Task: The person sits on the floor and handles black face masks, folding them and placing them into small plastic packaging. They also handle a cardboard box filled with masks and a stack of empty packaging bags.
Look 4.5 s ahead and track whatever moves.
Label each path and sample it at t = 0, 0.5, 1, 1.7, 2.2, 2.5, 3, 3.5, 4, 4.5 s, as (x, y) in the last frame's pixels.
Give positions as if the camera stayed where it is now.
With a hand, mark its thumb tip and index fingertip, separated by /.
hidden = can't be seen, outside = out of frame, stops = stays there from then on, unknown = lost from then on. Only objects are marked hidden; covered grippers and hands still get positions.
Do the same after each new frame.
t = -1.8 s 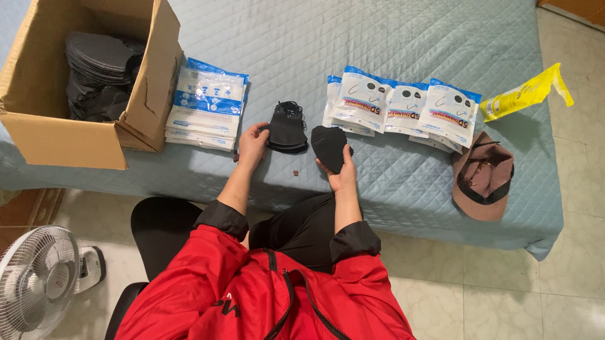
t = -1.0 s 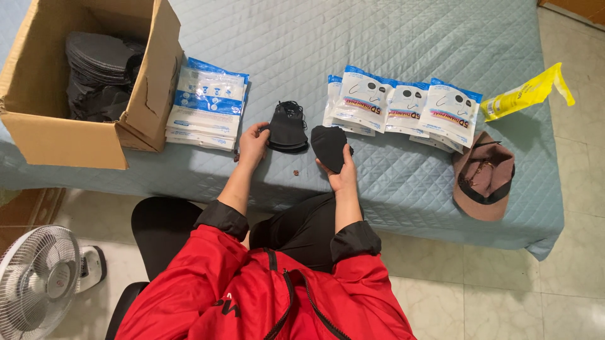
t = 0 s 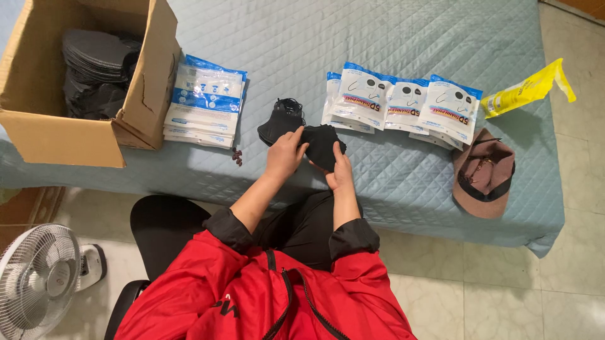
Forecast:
black face mask: (320, 144) (318, 141) (283, 124) (284, 124) (284, 125) (284, 125) (284, 125) (282, 121) stops
left hand: (306, 143)/(301, 127) (300, 137)/(303, 133) (266, 129)/(265, 123) (268, 131)/(266, 123) (267, 131)/(266, 123) (267, 131)/(266, 123) (266, 131)/(263, 121) (293, 135)/(291, 119) (306, 143)/(304, 130) (297, 134)/(299, 130)
right hand: (334, 139)/(327, 142) (340, 139)/(330, 141) (349, 139)/(338, 144) (348, 138)/(335, 143) (347, 139)/(334, 143) (347, 138)/(334, 142) (349, 139)/(333, 142) (340, 139)/(327, 142) stops

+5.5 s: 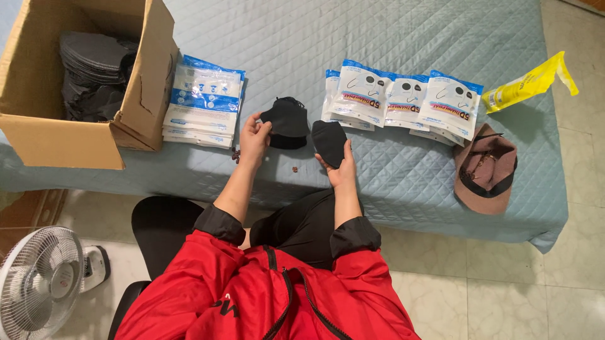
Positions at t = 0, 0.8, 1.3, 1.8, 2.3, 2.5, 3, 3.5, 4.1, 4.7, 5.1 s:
black face mask: hidden hidden hidden hidden hidden hidden (318, 143) (292, 113) (282, 124) stops
left hand: (270, 123)/(266, 113) (263, 131)/(261, 124) (263, 132)/(260, 125) (264, 132)/(260, 125) (289, 130)/(286, 118) (304, 138)/(300, 123) (304, 140)/(304, 135) (275, 114)/(274, 107) (265, 130)/(262, 121) stops
right hand: (349, 137)/(336, 141) (349, 136)/(335, 140) (351, 135)/(333, 138) (348, 137)/(330, 139) (342, 137)/(326, 139) (341, 137)/(325, 140) (338, 136)/(324, 138) (352, 137)/(335, 139) stops

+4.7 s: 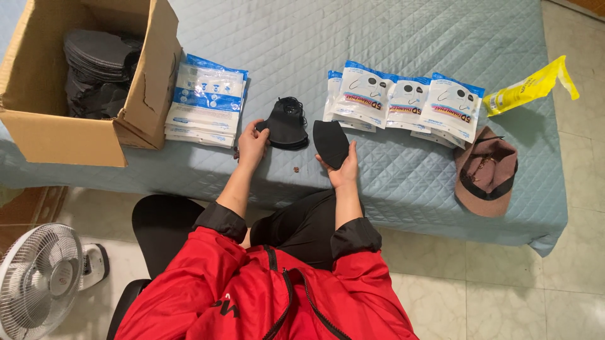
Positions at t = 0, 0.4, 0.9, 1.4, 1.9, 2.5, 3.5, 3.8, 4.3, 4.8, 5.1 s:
black face mask: hidden hidden hidden hidden (319, 142) (314, 139) (284, 125) (284, 125) (283, 125) (282, 119) (282, 119)
left hand: (268, 131)/(265, 121) (268, 131)/(265, 122) (269, 131)/(265, 121) (284, 130)/(281, 116) (306, 138)/(300, 120) (294, 133)/(294, 132) (266, 130)/(264, 121) (266, 130)/(264, 121) (266, 129)/(262, 121) (269, 127)/(268, 118) (298, 134)/(294, 121)
right hand: (355, 138)/(337, 139) (354, 138)/(336, 138) (351, 137)/(335, 138) (343, 138)/(331, 139) (335, 138)/(327, 137) (337, 137)/(327, 138) (350, 137)/(339, 140) (348, 137)/(337, 140) (349, 137)/(335, 138) (340, 138)/(329, 138) (335, 139)/(326, 138)

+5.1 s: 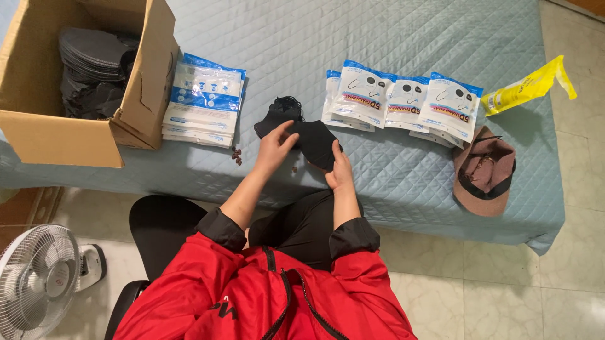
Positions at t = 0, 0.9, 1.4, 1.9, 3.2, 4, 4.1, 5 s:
black face mask: (316, 143) (305, 135) (283, 123) (282, 125) (279, 120) (279, 120) (279, 120) hidden
black face mask: hidden hidden hidden hidden hidden (316, 146) (315, 146) (283, 124)
left hand: (297, 135)/(292, 121) (287, 131)/(289, 123) (268, 129)/(266, 118) (266, 131)/(263, 120) (299, 136)/(295, 118) (303, 142)/(301, 137) (299, 142)/(300, 137) (263, 128)/(262, 120)
right hand: (334, 139)/(325, 138) (340, 138)/(327, 138) (348, 137)/(336, 141) (345, 136)/(335, 140) (334, 138)/(322, 139) (332, 140)/(323, 141) (332, 138)/(323, 139) (347, 137)/(337, 139)

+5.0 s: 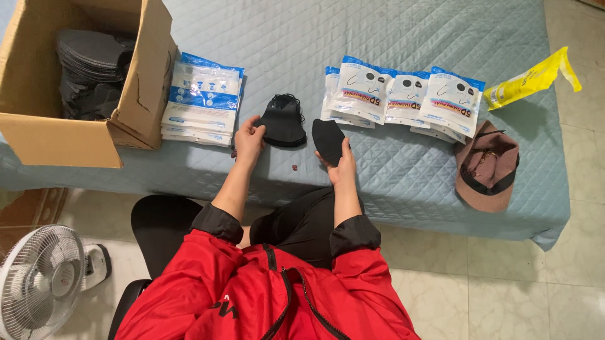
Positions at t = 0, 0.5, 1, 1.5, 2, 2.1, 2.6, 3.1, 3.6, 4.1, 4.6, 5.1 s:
handful of black face masks: (328, 141) (324, 141) (324, 142) (318, 143) (316, 144) (316, 144) (320, 144) (327, 140) (323, 140) (316, 143) (304, 152) (286, 117)
black face mask: hidden hidden hidden hidden (314, 142) (314, 142) (308, 136) (287, 114) (283, 122) (282, 120) (282, 120) hidden
left hand: (263, 127)/(261, 119) (263, 128)/(261, 119) (263, 128)/(260, 119) (286, 127)/(284, 113) (299, 136)/(297, 122) (298, 136)/(296, 121) (289, 131)/(290, 126) (268, 117)/(269, 110) (263, 126)/(261, 116) (277, 121)/(274, 113) (298, 140)/(297, 137) (276, 112)/(278, 97)
right hand: (347, 135)/(337, 137) (344, 134)/(333, 137) (347, 134)/(330, 136) (335, 135)/(324, 133) (329, 136)/(322, 134) (328, 137)/(322, 135) (338, 136)/(329, 135) (346, 134)/(336, 136) (343, 134)/(332, 136) (333, 136)/(323, 137) (313, 145)/(307, 144) (329, 137)/(320, 131)

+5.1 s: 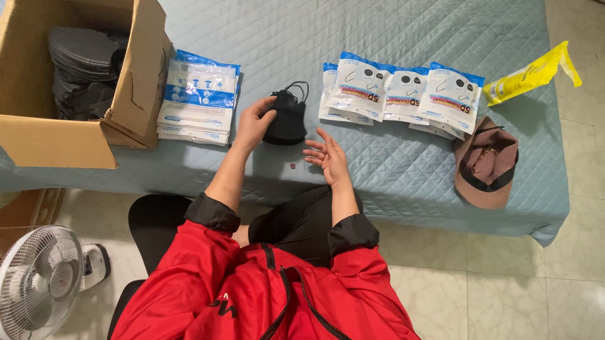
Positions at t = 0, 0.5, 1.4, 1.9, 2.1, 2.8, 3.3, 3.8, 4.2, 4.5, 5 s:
stack of black face masks: (285, 127) (283, 117) (217, 176) (123, 241) (105, 250) (102, 227) (108, 235) (76, 288) (82, 300) (87, 312) (124, 308)
blue and white plastic mask bag: (199, 90) (199, 90) (199, 90) (199, 90) (199, 90) (195, 89) (207, 84) (209, 174) (232, 199) (241, 205) (244, 210)
left hand: (274, 111)/(275, 95) (282, 124)/(264, 111) (266, 159)/(264, 150) (233, 207)/(231, 185) (224, 219)/(223, 187) (198, 216)/(195, 202) (195, 219)/(193, 202) (205, 242)/(207, 213) (210, 233)/(213, 202) (209, 237)/(215, 202) (210, 237)/(220, 206)
right hand: (328, 136)/(319, 129) (325, 135)/(318, 131) (288, 165)/(285, 157) (238, 197)/(239, 196) (220, 215)/(225, 216) (202, 120)/(203, 107) (218, 103)/(218, 102) (217, 201)/(226, 200) (242, 212)/(247, 217) (242, 216)/(249, 222) (235, 224)/(245, 232)

